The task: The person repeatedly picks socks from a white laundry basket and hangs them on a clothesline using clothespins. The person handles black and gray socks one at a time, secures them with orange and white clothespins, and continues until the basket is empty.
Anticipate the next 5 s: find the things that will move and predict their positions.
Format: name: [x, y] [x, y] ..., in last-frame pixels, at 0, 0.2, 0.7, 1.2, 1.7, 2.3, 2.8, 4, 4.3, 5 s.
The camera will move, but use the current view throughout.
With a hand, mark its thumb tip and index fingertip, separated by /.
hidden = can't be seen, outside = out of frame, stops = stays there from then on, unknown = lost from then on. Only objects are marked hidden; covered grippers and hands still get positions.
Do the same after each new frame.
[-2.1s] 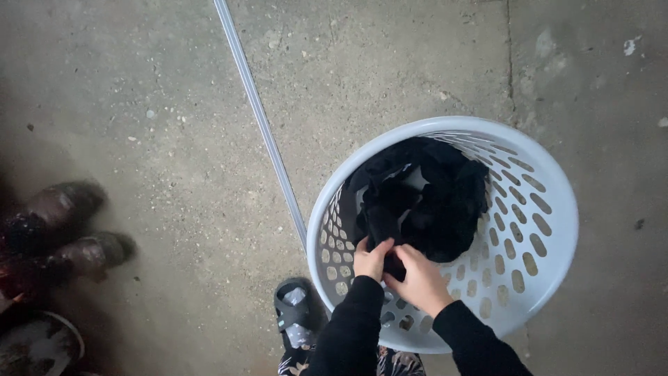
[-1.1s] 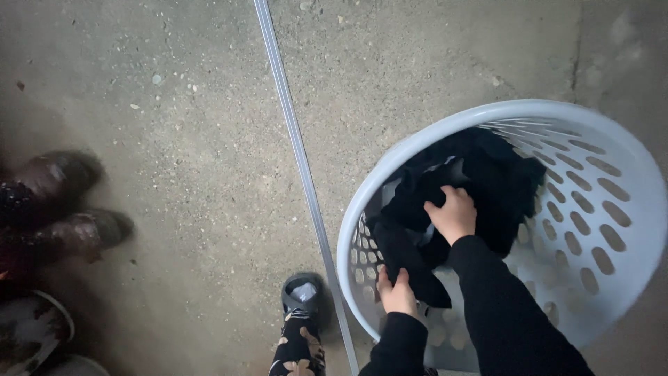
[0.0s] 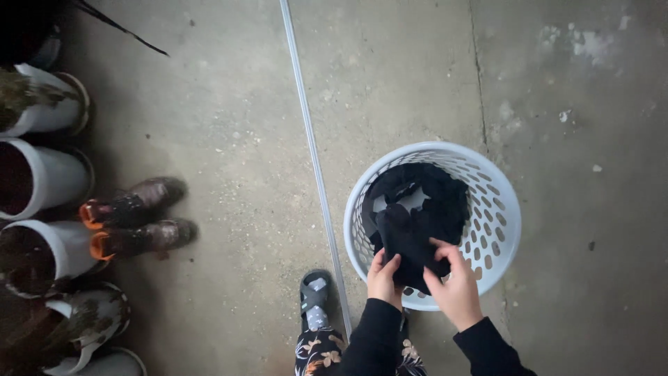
black sock with SPORT lettering: [397, 240] [394, 237] [383, 245] [371, 252] [293, 278] [38, 350] outside hidden hidden hidden
plain black sock: [428, 240] [422, 249] [442, 272] [448, 322] outside hidden hidden hidden hidden hidden
left hand: [399, 257]/[393, 246] [385, 252]/[389, 243] [377, 259]/[369, 250] [394, 297]/[371, 253] [284, 295]/[268, 272] [79, 344]/[44, 326] outside unknown
right hand: [427, 269]/[435, 263] [428, 289]/[431, 287] [443, 357]/[440, 344] [450, 327]/[466, 294] outside/[568, 357] unknown

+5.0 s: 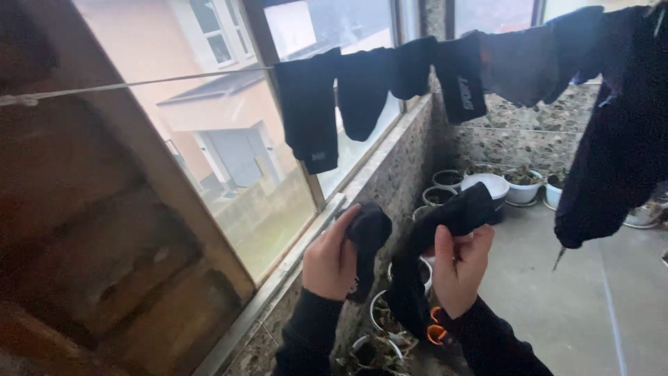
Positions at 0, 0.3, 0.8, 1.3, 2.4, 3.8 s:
black sock with SPORT lettering: [367, 235] [322, 207] [274, 154] [219, 105] [217, 119] [175, 118]
plain black sock: [430, 235] [383, 202] [341, 156] [278, 112] [266, 105] [249, 98]
left hand: [347, 241]/[354, 208] [307, 224]/[308, 186] [271, 181]/[253, 137] [217, 129]/[191, 81] [219, 64]/[219, 62] [310, 138]/[310, 126]
right hand: [443, 232]/[459, 237] [393, 202]/[410, 173] [336, 165]/[342, 135] [292, 99]/[298, 95] [247, 56]/[254, 51] [344, 128]/[342, 126]

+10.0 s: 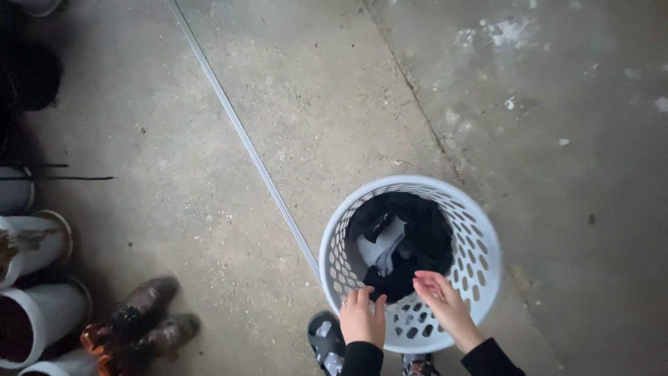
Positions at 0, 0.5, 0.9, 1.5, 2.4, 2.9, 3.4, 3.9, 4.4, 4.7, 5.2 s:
black sock with HH logo: [386, 283] [387, 288] [376, 286] [385, 286] [382, 298] [386, 306] [379, 301] [356, 348] hidden hidden hidden
gray sock: [388, 254] [388, 254] [383, 255] [386, 255] [441, 280] [476, 326] [510, 373] outside hidden hidden hidden
left hand: [383, 296]/[372, 289] [384, 295]/[378, 279] [391, 304]/[378, 287] [396, 315]/[389, 309] [389, 350]/[386, 327] [399, 340]/[379, 317] [395, 324]/[366, 300] outside/[320, 325] unknown
right hand: [417, 282]/[414, 277] [393, 284]/[399, 277] [380, 276]/[393, 271] [406, 287]/[409, 285] [478, 285]/[481, 281] [483, 305]/[489, 287] [524, 312]/[512, 281] outside/[638, 329] unknown

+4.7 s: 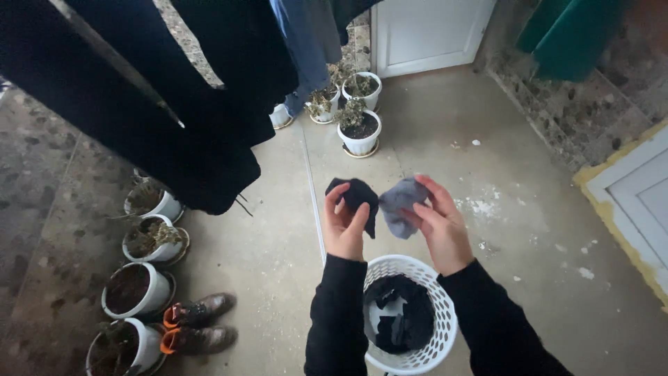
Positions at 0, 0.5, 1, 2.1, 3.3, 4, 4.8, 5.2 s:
black sock with HH logo: [359, 201] [311, 182] [170, 200] outside hidden hidden hidden hidden
gray sock: [402, 204] [357, 181] [216, 188] outside hidden hidden hidden hidden
left hand: [367, 208]/[346, 189] [318, 195]/[294, 153] [200, 208]/[158, 152] outside unknown
right hand: [415, 205]/[417, 179] [376, 173]/[382, 131] [259, 168]/[259, 125] outside unknown

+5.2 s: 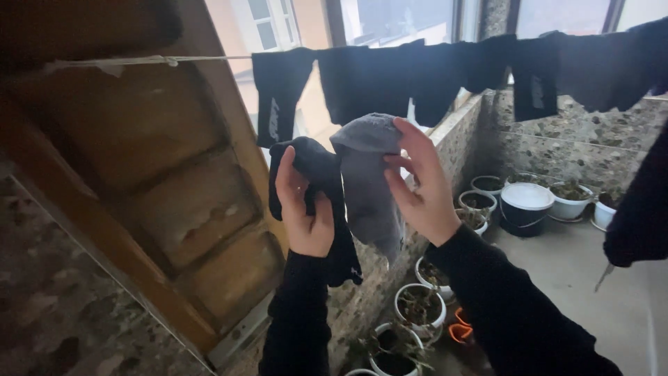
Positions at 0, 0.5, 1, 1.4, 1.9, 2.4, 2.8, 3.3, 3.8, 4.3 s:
black sock with HH logo: [325, 198] [226, 143] [137, 68] [174, 78] [185, 120] [136, 82] [164, 91] [164, 91] [164, 91] hidden
gray sock: [368, 180] [278, 139] [212, 74] [246, 79] [242, 100] [241, 114] [228, 83] [225, 91] [225, 91] hidden
left hand: [319, 194]/[289, 149] [235, 145]/[196, 98] [147, 58]/outside [190, 29]/outside [194, 71]/[188, 62] [211, 82]/[206, 54] [231, 123]/[237, 94] [265, 117]/[272, 99] [394, 148]/[411, 128] [578, 231]/[626, 210]
right hand: [388, 168]/[398, 124] [301, 128]/[306, 82] [224, 42]/outside [228, 28]/outside [228, 70]/[228, 60] [225, 74]/[223, 60] [254, 114]/[243, 107] [310, 120]/[300, 113] [446, 129]/[437, 122] outside/[667, 199]

